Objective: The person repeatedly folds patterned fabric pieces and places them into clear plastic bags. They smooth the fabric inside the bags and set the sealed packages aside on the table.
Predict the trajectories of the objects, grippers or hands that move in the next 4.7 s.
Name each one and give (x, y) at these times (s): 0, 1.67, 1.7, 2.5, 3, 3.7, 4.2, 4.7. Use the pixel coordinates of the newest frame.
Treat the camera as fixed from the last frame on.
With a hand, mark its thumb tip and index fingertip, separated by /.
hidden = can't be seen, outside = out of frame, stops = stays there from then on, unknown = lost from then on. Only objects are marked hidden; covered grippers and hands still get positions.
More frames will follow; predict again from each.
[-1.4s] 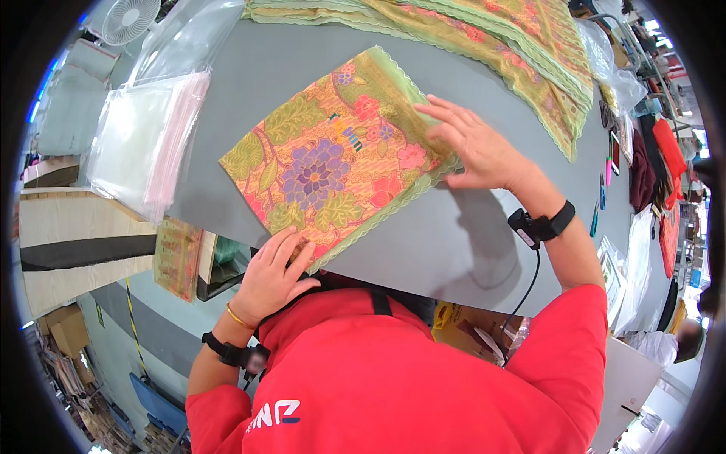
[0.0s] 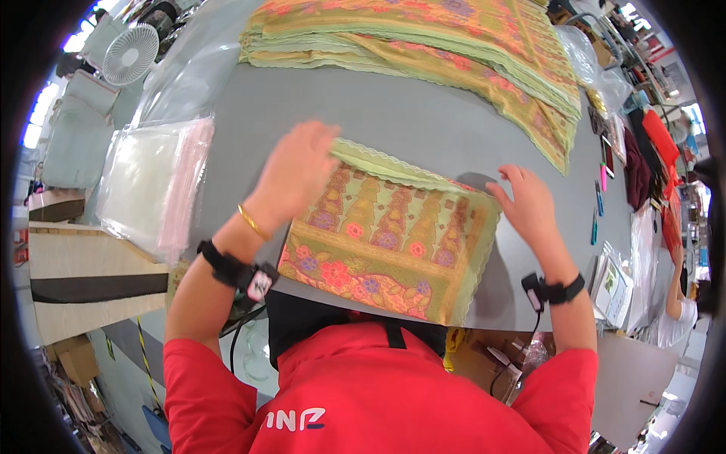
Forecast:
green and orange floral fabric: (388, 233) (353, 232) (352, 230) (356, 236) (413, 241) (380, 207) (324, 181) (316, 179)
clear plastic bag: (153, 184) (147, 186) (146, 185) (146, 190) (228, 183) (330, 184) (326, 193) (316, 197)
left hand: (336, 160)/(333, 136) (171, 197)/(169, 196) (172, 197)/(170, 196) (186, 204)/(182, 184) (270, 189)/(276, 162) (395, 332)/(411, 294) (389, 338)/(421, 326) (393, 345)/(419, 334)
right hand: (486, 193)/(497, 176) (353, 234)/(340, 225) (354, 234)/(341, 225) (347, 230)/(337, 220) (388, 216)/(383, 206) (335, 196)/(329, 174) (319, 216)/(317, 173) (287, 138)/(296, 106)

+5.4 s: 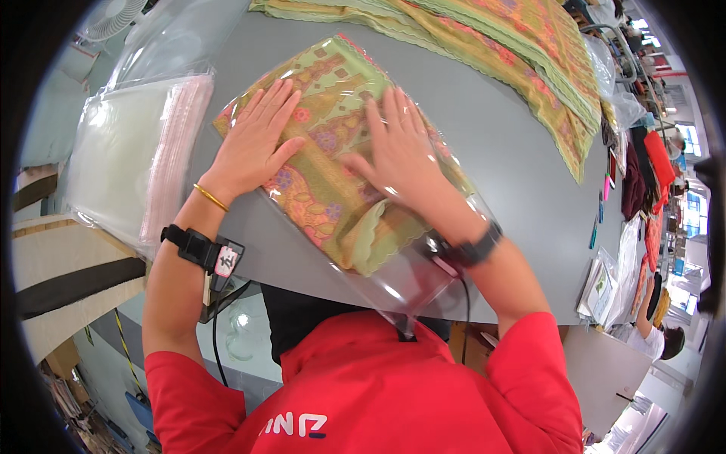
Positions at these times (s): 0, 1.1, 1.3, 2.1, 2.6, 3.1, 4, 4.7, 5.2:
green and orange floral fabric: (338, 153) (365, 163) (370, 154) (364, 148) (372, 165) (360, 171) (408, 197) (162, 289) (185, 258)
clear plastic bag: (354, 176) (373, 188) (376, 181) (381, 177) (379, 187) (359, 170) (405, 194) (163, 287) (185, 258)
left hand: (298, 135)/(297, 89) (376, 240)/(399, 195) (383, 246)/(411, 202) (388, 213)/(403, 169) (356, 304)/(375, 239) (301, 257)/(296, 267) (315, 262)/(278, 256) (164, 342)/(152, 335) (175, 293)/(173, 293)
right hand: (344, 156)/(374, 100) (409, 235)/(434, 176) (405, 244)/(432, 183) (392, 290)/(390, 287) (540, 267)/(540, 242) (461, 185)/(465, 185) (492, 179)/(504, 164) (172, 286)/(149, 264) (460, 224)/(465, 217)

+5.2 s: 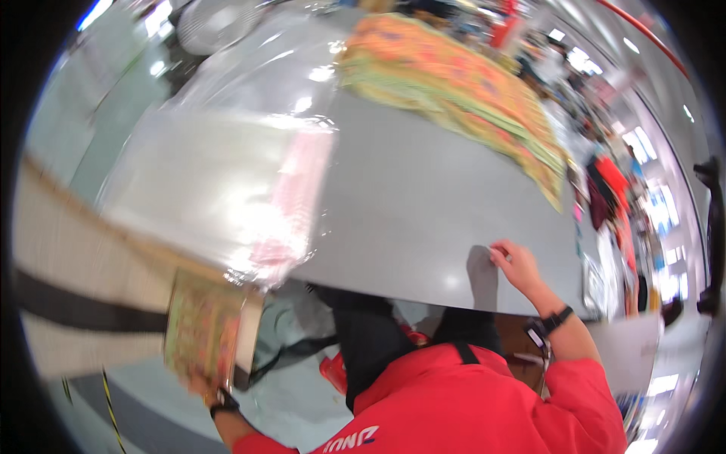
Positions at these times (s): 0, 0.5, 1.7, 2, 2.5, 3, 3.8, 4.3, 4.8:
green and orange floral fabric: (204, 327) hidden hidden hidden (206, 345) stops
clear plastic bag: (204, 327) hidden hidden hidden (206, 345) stops
green and orange floral fabric: (459, 74) (459, 74) (478, 93) (465, 105) (473, 185) (490, 253) (428, 254) (408, 228) (383, 205)
left hand: (192, 362)/(185, 364) (272, 154)/(273, 145) (251, 26)/(253, 30) (211, 92)/(209, 97) (221, 217)/(230, 201) (199, 262)/(205, 257) (288, 151)/(284, 147) (297, 252)/(279, 244) (201, 154)/(193, 155)
right hand: (493, 254)/(493, 250) (531, 238)/(533, 243) (489, 115)/(481, 114) (543, 194)/(541, 194) (559, 288)/(556, 274) (586, 326)/(582, 326) (567, 248)/(568, 252) (377, 155)/(372, 125) (325, 65)/(319, 66)

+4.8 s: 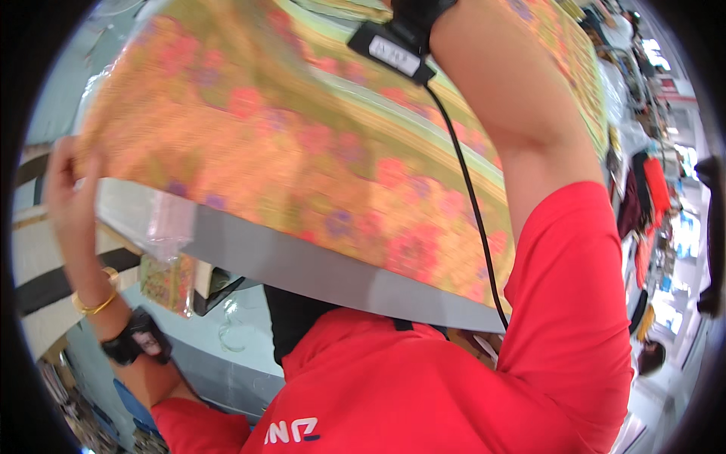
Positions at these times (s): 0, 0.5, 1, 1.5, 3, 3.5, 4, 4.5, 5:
green and orange floral fabric: (312, 159) (443, 203) (440, 194) (391, 186) (439, 284) (446, 215) (439, 205) (433, 217) (435, 225)
left hand: (95, 151)/(88, 156) (426, 278)/(435, 274) (441, 287)/(449, 264) (262, 185)/(243, 183) (345, 193)/(343, 190) (390, 201)/(390, 160) (346, 225)/(326, 223) (201, 165)/(188, 158) (107, 121)/(109, 100)
right hand: outside (493, 146)/(492, 143) (519, 166)/(516, 161) (369, 62)/(370, 48) (524, 267)/(520, 260) (490, 240)/(500, 197) (426, 209)/(419, 164) (387, 218)/(376, 203) (391, 210)/(383, 198)

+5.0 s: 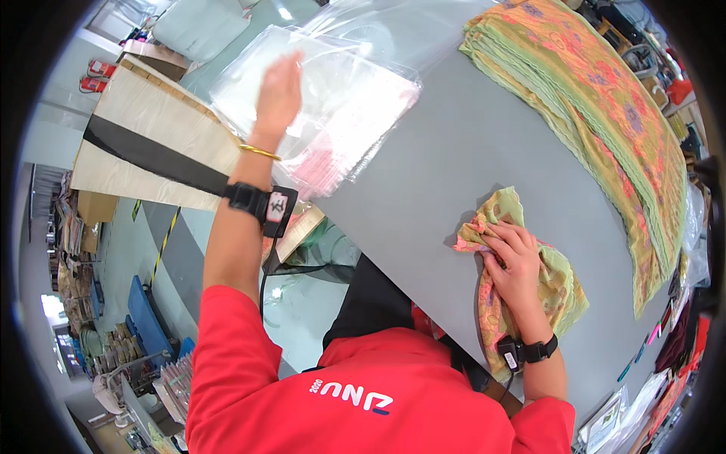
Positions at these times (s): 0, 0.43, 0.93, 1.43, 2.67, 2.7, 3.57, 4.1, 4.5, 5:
green and orange floral fabric: (520, 278) (529, 315) (509, 236) (475, 199) (487, 211) (487, 213) (493, 218) (492, 213) (490, 211) (488, 192)
clear plastic bag: (318, 102) (464, 190) (500, 202) (488, 220) (489, 236) (490, 237) (499, 244) (497, 242) (495, 243) (490, 233)
left hand: (297, 67)/(303, 52) (472, 211)/(491, 188) (467, 360)/(501, 342) (452, 368)/(486, 371) (466, 182)/(485, 155) (469, 190)/(489, 165) (480, 244)/(510, 218) (482, 286)/(517, 256) (490, 285)/(519, 253) (488, 266)/(518, 240)
right hand: (490, 253)/(489, 239) (504, 285)/(510, 274) (471, 189)/(476, 172) (447, 218)/(457, 176) (486, 272)/(522, 233) (487, 282)/(521, 244) (458, 315)/(485, 266) (462, 316)/(490, 276) (469, 306)/(511, 271) (474, 323)/(473, 312)

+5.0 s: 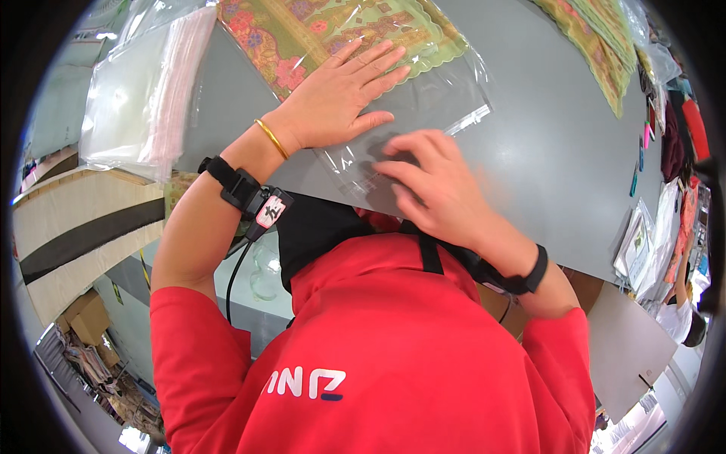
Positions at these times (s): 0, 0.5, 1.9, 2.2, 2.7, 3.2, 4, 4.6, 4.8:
green and orange floral fabric: (335, 40) (336, 37) (341, 61) (342, 65) (340, 82) (378, 159) (212, 200) hidden hidden
clear plastic bag: (354, 74) (357, 70) (351, 77) (342, 65) (340, 82) (376, 157) (212, 200) hidden hidden
left hand: (390, 114)/(408, 68) (382, 116)/(404, 68) (328, 197)/(319, 183) (290, 150)/(284, 158) (264, 192)/(253, 189) (293, 189)/(299, 173) (198, 242)/(194, 241) (192, 9)/(199, 1) outside
right hand: (408, 186)/(397, 174) (408, 207)/(406, 205) (491, 109)/(480, 101) (469, 86)/(470, 81) (451, 147)/(417, 116) (487, 110)/(491, 74) (291, 131)/(286, 121) (562, 132)/(567, 145) (554, 138)/(559, 150)

